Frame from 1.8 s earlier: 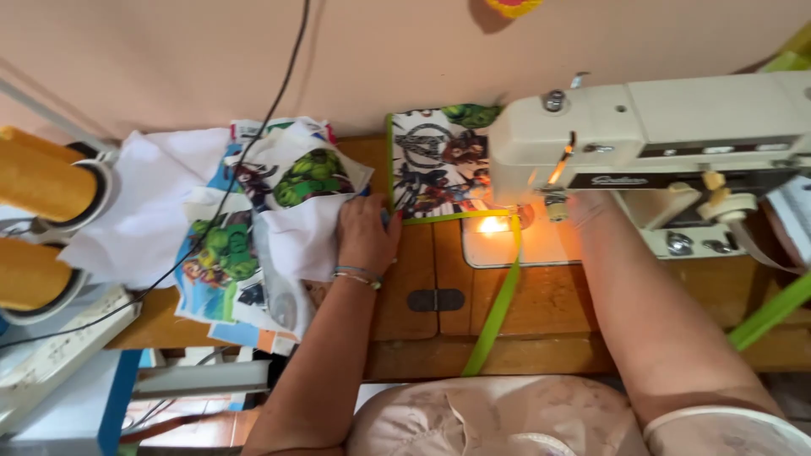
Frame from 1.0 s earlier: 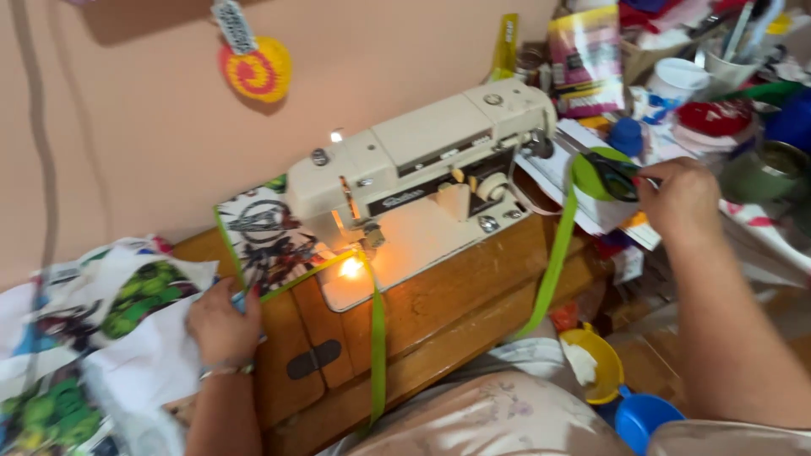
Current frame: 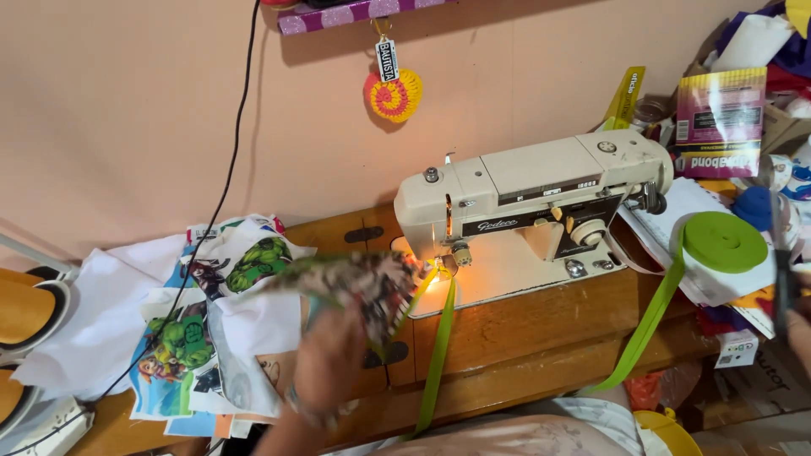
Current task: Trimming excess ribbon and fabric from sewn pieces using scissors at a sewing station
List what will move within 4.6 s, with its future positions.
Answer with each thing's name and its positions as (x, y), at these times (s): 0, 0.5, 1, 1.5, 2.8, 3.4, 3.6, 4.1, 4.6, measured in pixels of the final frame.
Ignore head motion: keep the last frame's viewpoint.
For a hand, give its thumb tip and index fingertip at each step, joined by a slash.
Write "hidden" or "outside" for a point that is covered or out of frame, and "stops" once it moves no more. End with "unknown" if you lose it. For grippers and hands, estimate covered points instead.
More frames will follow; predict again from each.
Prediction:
black-handled scissors: (783, 272) (552, 347) (523, 347) (459, 316) (418, 303) (493, 271) (510, 281) stops
green-edged Avengers fabric panel: (361, 289) (355, 326) (355, 327) (353, 332) (349, 344) (337, 344) (338, 344) (342, 345) (374, 328)
long green ribbon: (653, 317) (653, 317) (653, 317) (653, 317) (653, 317) (653, 317) (625, 314) (626, 315) (612, 300)
left hand: (357, 319)/(355, 298) (399, 303)/(399, 281) (426, 275)/(416, 274) (417, 276)/(413, 283) (410, 287)/(416, 290) (406, 303)/(407, 313) (409, 307)/(416, 309) (408, 305)/(414, 305) (413, 283)/(417, 277)
right hand: (782, 299)/(793, 268) (586, 379)/(561, 339) (555, 381)/(538, 352) (479, 325)/(480, 340) (432, 325)/(436, 324) (525, 313)/(511, 285) (466, 340)/(438, 325) (495, 372)/(489, 358) (451, 377)/(441, 363)

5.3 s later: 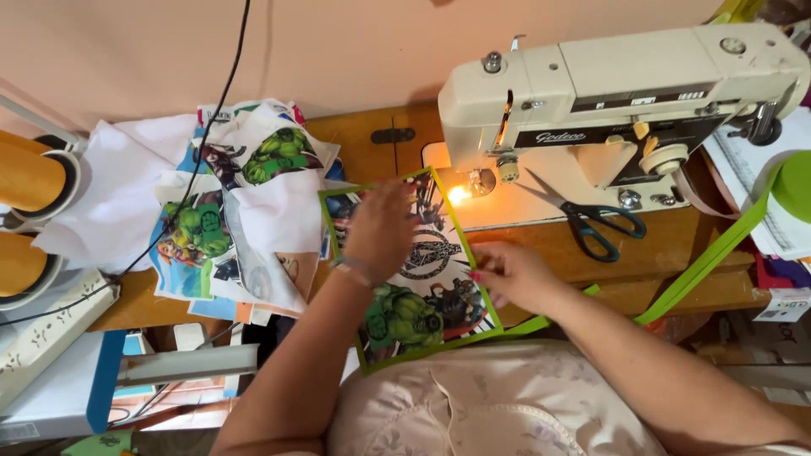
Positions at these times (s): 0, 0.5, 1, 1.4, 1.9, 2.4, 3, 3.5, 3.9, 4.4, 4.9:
green-edged Avengers fabric panel: (411, 269) (419, 274) (428, 275) (428, 273) (423, 270) (427, 269) (425, 266) stops
left hand: (408, 217)/(402, 185) (474, 237)/(455, 186) (488, 222)/(476, 186) (485, 221)/(479, 183) (478, 221)/(456, 182) (487, 243)/(465, 184) stops
right hand: (484, 272)/(480, 243) (496, 209)/(508, 206) (485, 195)/(494, 190) (497, 188)/(509, 176) (517, 168)/(528, 170) (538, 197)/(527, 176) (518, 156)/(523, 152) (539, 208)/(541, 202) (548, 247)/(549, 239) (550, 258)/(550, 249) (513, 196)/(515, 190)

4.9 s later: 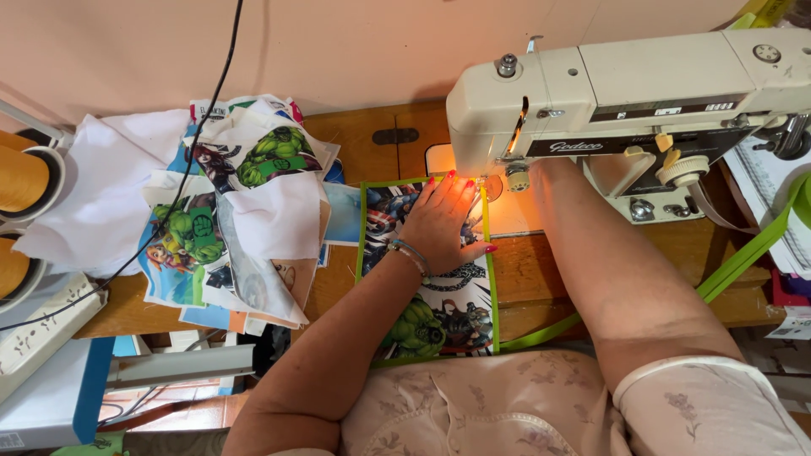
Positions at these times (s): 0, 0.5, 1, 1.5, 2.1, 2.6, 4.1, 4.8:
left hand: (494, 248)/(473, 185) (492, 251)/(487, 193) (491, 256)/(482, 200) (489, 258)/(479, 200) (491, 256)/(480, 202) (488, 255)/(479, 210) (488, 244)/(480, 215) (492, 260)/(481, 207)
right hand: (521, 199)/(522, 192) (515, 207)/(522, 208) (695, 160)/(773, 72) (686, 186)/(773, 75) stops

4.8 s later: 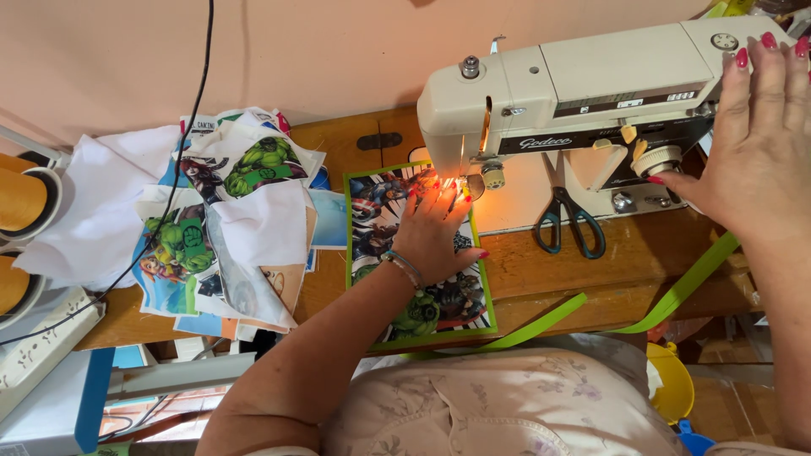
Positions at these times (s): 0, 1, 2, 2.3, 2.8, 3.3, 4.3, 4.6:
green-edged Avengers fabric panel: (418, 253) (411, 238) (410, 240) (410, 237) (412, 239) (410, 240) (409, 241) (417, 246)
left hand: (481, 255)/(468, 203) (473, 242)/(466, 203) (473, 247)/(469, 207) (471, 244)/(469, 207) (472, 242)/(473, 200) (470, 243)/(470, 204) (452, 222)/(457, 201) (435, 107)/(456, 121)
right hand: (664, 172)/(739, 58) (660, 173)/(737, 61) (732, 95)/(747, 29) (810, 14)/(778, 8) outside (752, 97)/(790, 36) (754, 118)/(810, 48) (569, 231)/(571, 218)

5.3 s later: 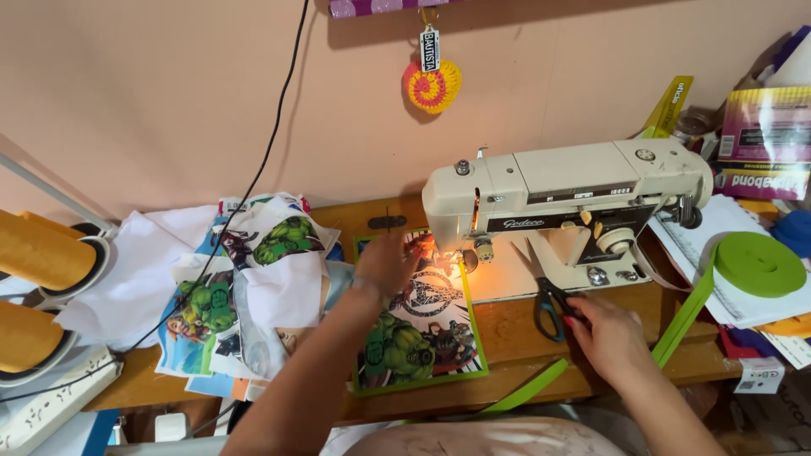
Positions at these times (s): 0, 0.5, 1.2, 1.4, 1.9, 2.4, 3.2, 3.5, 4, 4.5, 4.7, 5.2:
black-handled scissors: (545, 291) (552, 302) (556, 318) (552, 326) (544, 344) (478, 335) (463, 333) (462, 331) (465, 334) (462, 332) stops
green-edged Avengers fabric panel: (418, 309) (418, 309) (423, 309) (428, 311) (400, 327) (365, 345) stops
left hand: (419, 245)/(409, 248) (373, 298)/(350, 275) (369, 287)/(356, 289) (367, 288)/(361, 290) (353, 328)/(355, 297) (323, 365)/(318, 331) stops
right hand: (572, 323)/(571, 301) (569, 335)/(573, 303) (575, 356)/(575, 315) (581, 360)/(575, 320) (572, 373)/(558, 336) (502, 365)/(494, 331) (484, 356)/(479, 325) (483, 358)/(477, 324) (487, 360)/(481, 327) (484, 360)/(478, 325) (485, 356)/(479, 323) (489, 351)/(480, 320)

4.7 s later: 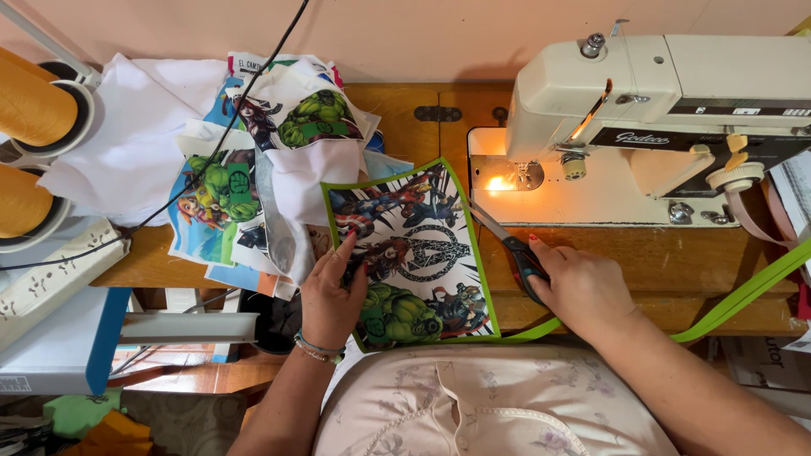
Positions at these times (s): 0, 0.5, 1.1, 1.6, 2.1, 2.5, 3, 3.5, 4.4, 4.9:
black-handled scissors: (516, 248) (518, 246) (513, 242) (510, 243) (525, 269) (521, 270) (533, 270) (525, 263) (500, 242) (491, 230)
left hand: (358, 266)/(350, 233) (362, 265)/(352, 230) (358, 267)/(351, 233) (392, 258)/(381, 228) (480, 227)/(457, 193) (463, 211)/(448, 203) (444, 203)/(445, 212) (443, 210)/(446, 201) (452, 202)/(451, 192) (442, 200)/(447, 190)
right hand: (533, 279)/(533, 243) (539, 274)/(535, 240) (536, 268)/(530, 238) (534, 269)/(527, 238) (528, 290)/(528, 278) (526, 284)/(521, 285) (537, 288)/(533, 283) (523, 293)/(526, 272) (513, 275)/(516, 238) (509, 263)/(508, 228)

